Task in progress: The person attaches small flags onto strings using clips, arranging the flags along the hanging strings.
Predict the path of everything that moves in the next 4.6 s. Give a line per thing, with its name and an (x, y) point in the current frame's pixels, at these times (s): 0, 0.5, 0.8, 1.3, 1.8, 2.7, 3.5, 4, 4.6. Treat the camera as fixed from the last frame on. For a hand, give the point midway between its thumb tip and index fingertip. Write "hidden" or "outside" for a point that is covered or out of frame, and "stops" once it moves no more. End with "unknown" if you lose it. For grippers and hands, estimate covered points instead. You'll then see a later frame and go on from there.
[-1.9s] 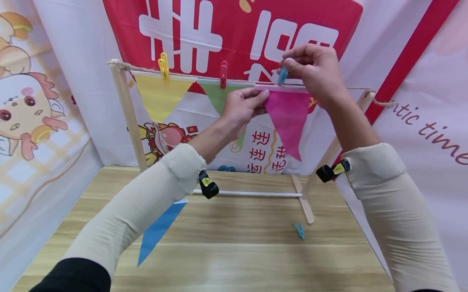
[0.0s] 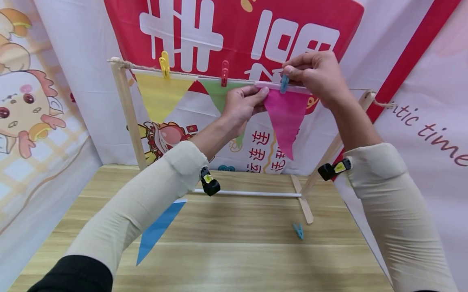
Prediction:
left hand: (265, 87) (264, 89) (262, 90) (258, 97) (253, 105) (240, 117) (232, 128) (225, 135) (219, 143)
right hand: (279, 66) (278, 70) (281, 69) (289, 61) (299, 62) (293, 81) (284, 103) (280, 118) (278, 132)

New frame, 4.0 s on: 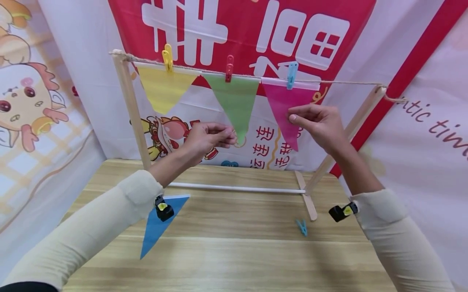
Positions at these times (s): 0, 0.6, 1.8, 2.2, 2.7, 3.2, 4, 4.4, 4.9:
left hand: (229, 131) (223, 139) (212, 152) (208, 158) (201, 164) (194, 170) (180, 177) (174, 182) (171, 193)
right hand: (286, 113) (284, 128) (282, 161) (282, 172) (283, 184) (285, 196) (294, 207) (297, 210) (296, 214)

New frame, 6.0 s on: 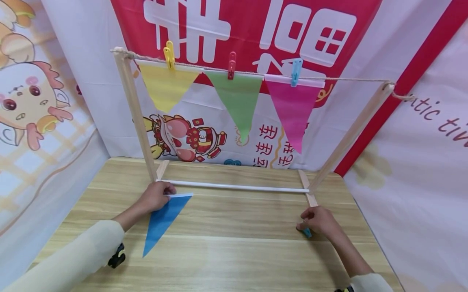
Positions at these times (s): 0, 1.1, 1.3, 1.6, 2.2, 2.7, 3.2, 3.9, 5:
blue triangular flag: (164, 216) (185, 207) (181, 209) (182, 207) (185, 202) (191, 196) (192, 196) (194, 192) (195, 171)
teal clothespin: (306, 232) (305, 228) (303, 224) (303, 222) (300, 215) (297, 203) (296, 197) (300, 186) (305, 166)
left hand: (170, 195) (178, 189) (181, 188) (184, 187) (186, 182) (189, 178) (191, 176) (190, 173) (194, 157)
right hand: (296, 221) (293, 220) (293, 218) (294, 216) (293, 209) (289, 198) (289, 190) (293, 178) (298, 158)

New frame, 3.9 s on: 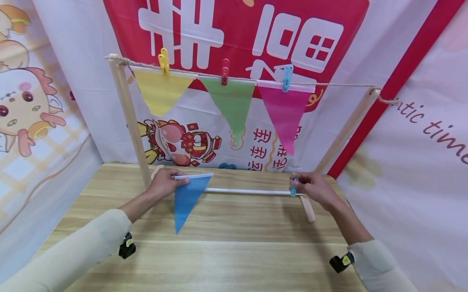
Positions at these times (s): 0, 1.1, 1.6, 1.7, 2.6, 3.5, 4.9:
blue triangular flag: (189, 195) (191, 175) (194, 172) (196, 171) (208, 160) (219, 161) (235, 144)
teal clothespin: (293, 188) (298, 168) (297, 161) (298, 159) (298, 147) (299, 142) (304, 124)
left hand: (185, 177) (189, 161) (192, 160) (194, 159) (205, 147) (215, 144) (229, 127)
right hand: (287, 180) (291, 160) (291, 153) (291, 150) (292, 140) (294, 133) (298, 115)

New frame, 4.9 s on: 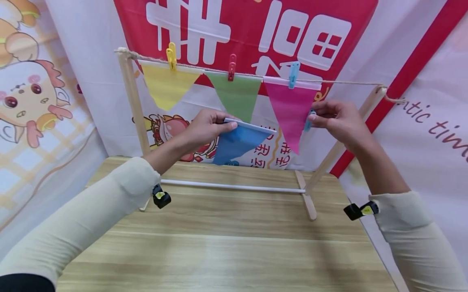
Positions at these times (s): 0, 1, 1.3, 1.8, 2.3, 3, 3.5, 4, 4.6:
blue triangular flag: (240, 140) (250, 131) (255, 127) (268, 124) (280, 122) (293, 120) (305, 117) (315, 114) (320, 115)
teal clothespin: (309, 122) (322, 109) (325, 105) (328, 100) (330, 95) (333, 82) (338, 75) (344, 69) (343, 68)
left hand: (234, 123) (244, 108) (249, 105) (260, 104) (272, 101) (284, 100) (294, 97) (303, 97) (309, 96)
right hand: (303, 112) (315, 97) (320, 93) (322, 86) (325, 81) (331, 67) (337, 60) (344, 53) (342, 53)

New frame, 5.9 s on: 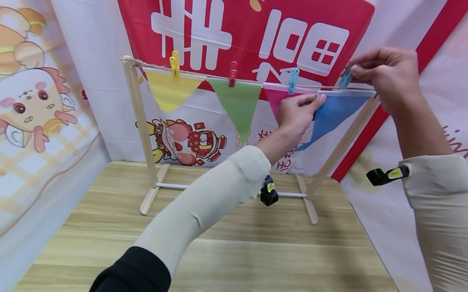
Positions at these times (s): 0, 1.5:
right hand: (349, 57) (346, 66)

